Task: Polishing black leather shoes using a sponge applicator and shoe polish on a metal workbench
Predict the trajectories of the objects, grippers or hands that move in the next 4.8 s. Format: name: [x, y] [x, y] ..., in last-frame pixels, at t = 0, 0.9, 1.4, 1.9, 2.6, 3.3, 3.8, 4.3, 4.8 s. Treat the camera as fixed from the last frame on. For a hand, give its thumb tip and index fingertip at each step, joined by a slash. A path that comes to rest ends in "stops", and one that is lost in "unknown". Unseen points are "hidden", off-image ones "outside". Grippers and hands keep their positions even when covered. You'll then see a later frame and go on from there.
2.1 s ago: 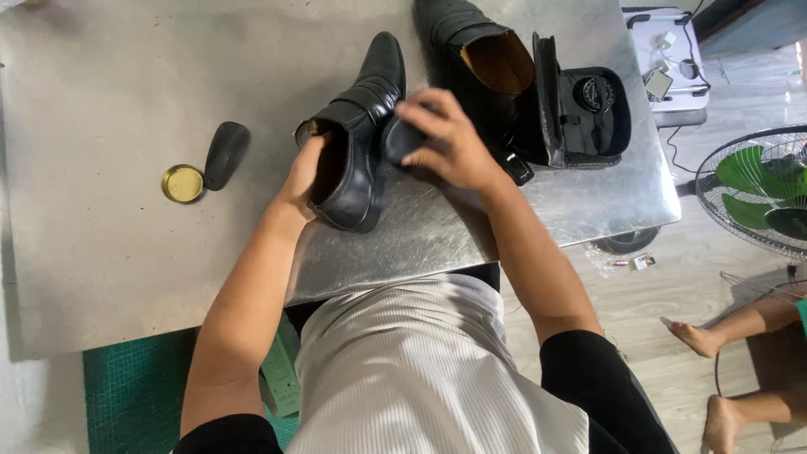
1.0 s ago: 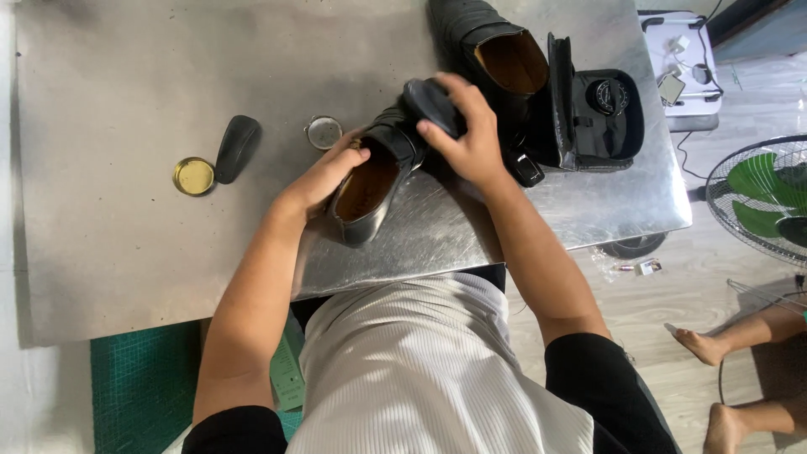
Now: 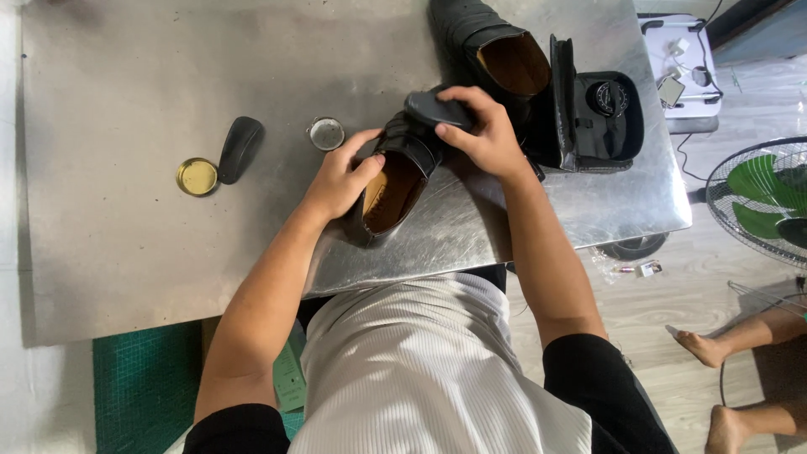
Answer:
right hand: [435, 131]/[440, 95] [438, 120]/[452, 90] [433, 136]/[443, 102] [441, 144]/[444, 114] [440, 136]/[449, 106] [438, 123]/[452, 91] [438, 122]/[449, 90] [439, 122]/[449, 90] [439, 131]/[454, 94]

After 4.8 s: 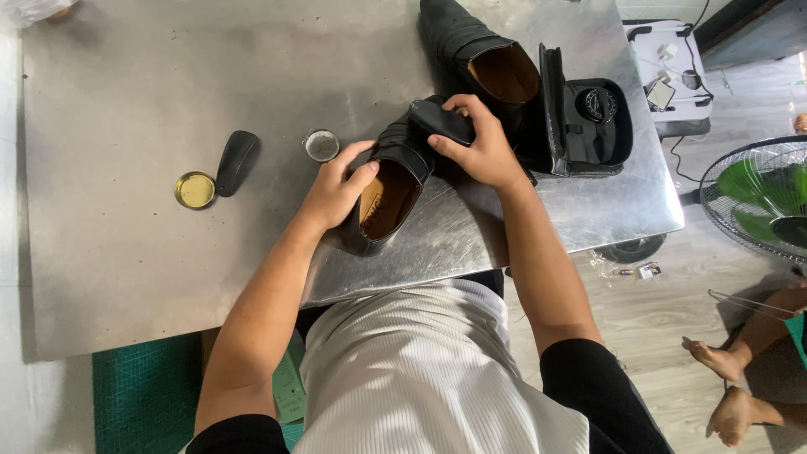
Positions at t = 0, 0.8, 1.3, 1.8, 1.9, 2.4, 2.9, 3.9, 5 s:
black leather shoe: [396, 174] [396, 175] [398, 177] [397, 176] [398, 178] [395, 179] [393, 179] [382, 120] [368, 133]
black oval shoe brush: [441, 122] [441, 121] [435, 129] [434, 125] [434, 126] [436, 126] [431, 126] [439, 110] [414, 147]
left hand: [376, 164]/[377, 142] [375, 164]/[378, 143] [383, 169]/[383, 145] [380, 164]/[381, 144] [381, 166]/[382, 143] [378, 163]/[379, 142] [377, 162]/[376, 143] [366, 167]/[357, 121] [310, 121]/[381, 119]
right hand: [432, 141]/[444, 106] [438, 123]/[441, 111] [430, 139]/[429, 110] [428, 136]/[429, 109] [430, 137]/[429, 109] [429, 142]/[428, 113] [421, 137]/[422, 113] [435, 137]/[436, 106] [403, 182]/[419, 111]

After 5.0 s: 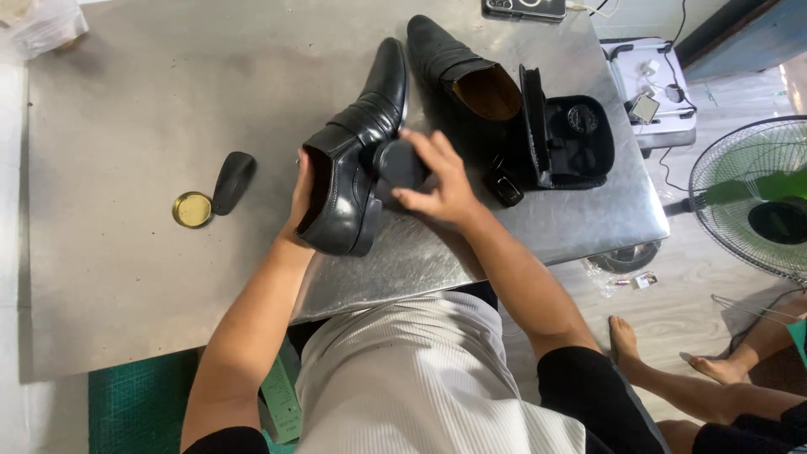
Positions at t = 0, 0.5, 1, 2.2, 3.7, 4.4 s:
black leather shoe: [356, 151] [365, 168] stops
black oval shoe brush: [400, 164] [412, 153] [407, 161] [406, 142] [394, 193] [400, 181]
left hand: [300, 142]/[368, 138] [363, 192]/[373, 188] [351, 181]/[358, 181] [360, 180]/[367, 174] [361, 181]/[373, 177] [359, 191]/[368, 173]
right hand: [391, 197]/[403, 130] [402, 184]/[415, 120] [406, 193]/[426, 137] [406, 172]/[418, 120] [403, 226]/[386, 166] [407, 209]/[398, 156]

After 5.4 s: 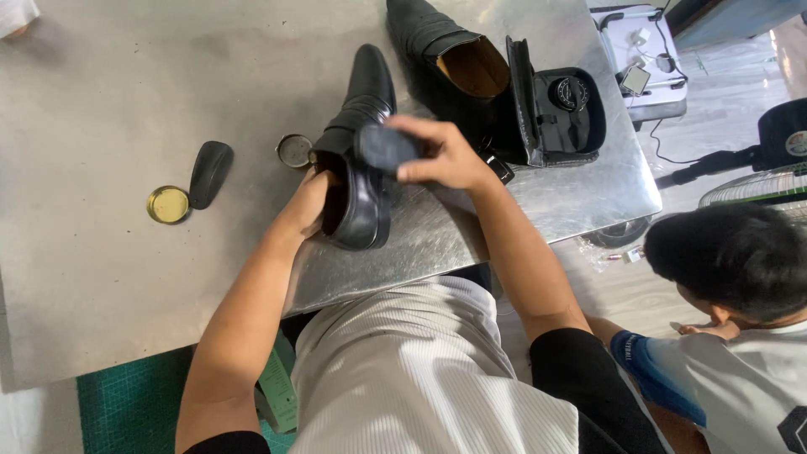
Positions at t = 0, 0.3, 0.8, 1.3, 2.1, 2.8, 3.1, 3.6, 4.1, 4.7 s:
black leather shoe: [356, 149] [358, 148] [361, 146] [361, 149] [361, 149] [357, 149] [354, 137] [337, 135] [339, 150] [342, 153]
black oval shoe brush: [387, 148] [387, 172] [397, 123] [403, 115] [398, 179] [387, 195] [397, 111] [410, 111] [727, 126] [691, 115]
left hand: [344, 174]/[355, 152] [347, 177]/[358, 149] [338, 175]/[344, 154] [343, 178]/[345, 151] [349, 178]/[357, 153] [354, 168]/[358, 148] [362, 169]/[374, 150] [329, 175]/[348, 167] [330, 163]/[355, 162] [316, 181]/[342, 185]
right hand: [394, 180]/[384, 124] [403, 201]/[381, 143] [399, 159]/[400, 101] [395, 149]/[401, 94] [412, 212]/[389, 157] [405, 229]/[375, 176] [399, 143]/[409, 89] [416, 142]/[419, 88] [756, 120]/[725, 133] [711, 104]/[675, 126]

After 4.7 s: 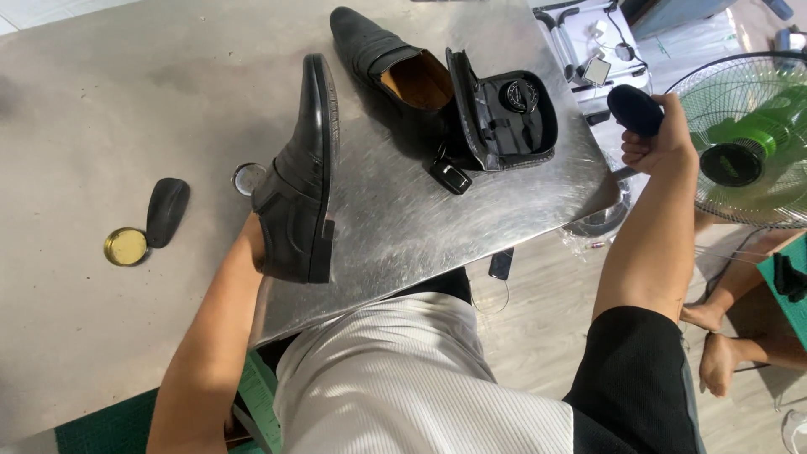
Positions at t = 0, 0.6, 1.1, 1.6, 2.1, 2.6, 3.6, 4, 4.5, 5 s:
black leather shoe: [300, 182] [275, 173] [234, 176] [238, 181] [242, 182] [240, 185] [259, 188] [257, 187] [280, 184] [301, 162]
black oval shoe brush: [636, 110] [349, 128] [301, 159] [299, 163] [302, 152] [298, 213] [313, 175] [311, 166] [333, 125] [359, 129]
left hand: [278, 212]/[304, 213] [287, 206]/[315, 216] [267, 207]/[281, 223] [283, 217]/[279, 238] [287, 223]/[283, 238] [292, 228]/[289, 245] [270, 235]/[284, 243] [266, 235]/[287, 238] [273, 195]/[312, 190] [280, 201]/[285, 165]
right hand: [651, 98]/[622, 122] [370, 167]/[356, 91] [311, 191]/[317, 122] [299, 191]/[308, 131] [303, 185]/[311, 124] [295, 244]/[291, 180] [304, 207]/[314, 138] [305, 200]/[317, 134] [344, 144]/[346, 107] [368, 158]/[380, 103]

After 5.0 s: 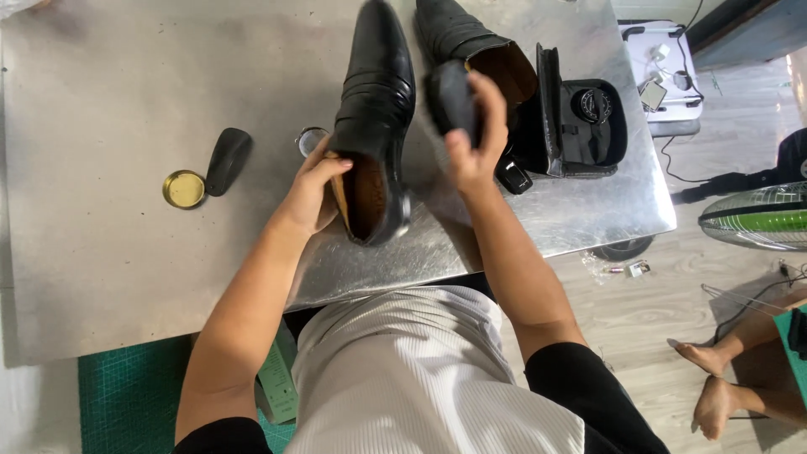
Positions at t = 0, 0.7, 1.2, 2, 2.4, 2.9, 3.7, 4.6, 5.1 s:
black leather shoe: [375, 129] [385, 173] [386, 170] [387, 174] [388, 174] [388, 173] [388, 171] [394, 180] [394, 180]
black oval shoe brush: [451, 103] [419, 127] [415, 128] [419, 134] [431, 118] [418, 138] [436, 107] [422, 122] [421, 119]
left hand: [348, 165]/[356, 130] [371, 177]/[346, 180] [378, 171]/[350, 180] [376, 170]/[350, 180] [376, 167]/[349, 180] [376, 166]/[351, 180] [373, 167]/[350, 178] [315, 153]/[286, 124] [331, 164]/[301, 128]
right hand: [456, 134]/[476, 81] [419, 150]/[415, 109] [412, 154]/[411, 114] [419, 157]/[412, 115] [426, 135]/[428, 100] [431, 143]/[421, 120] [427, 119]/[432, 89] [417, 131]/[419, 102] [414, 131]/[421, 103]

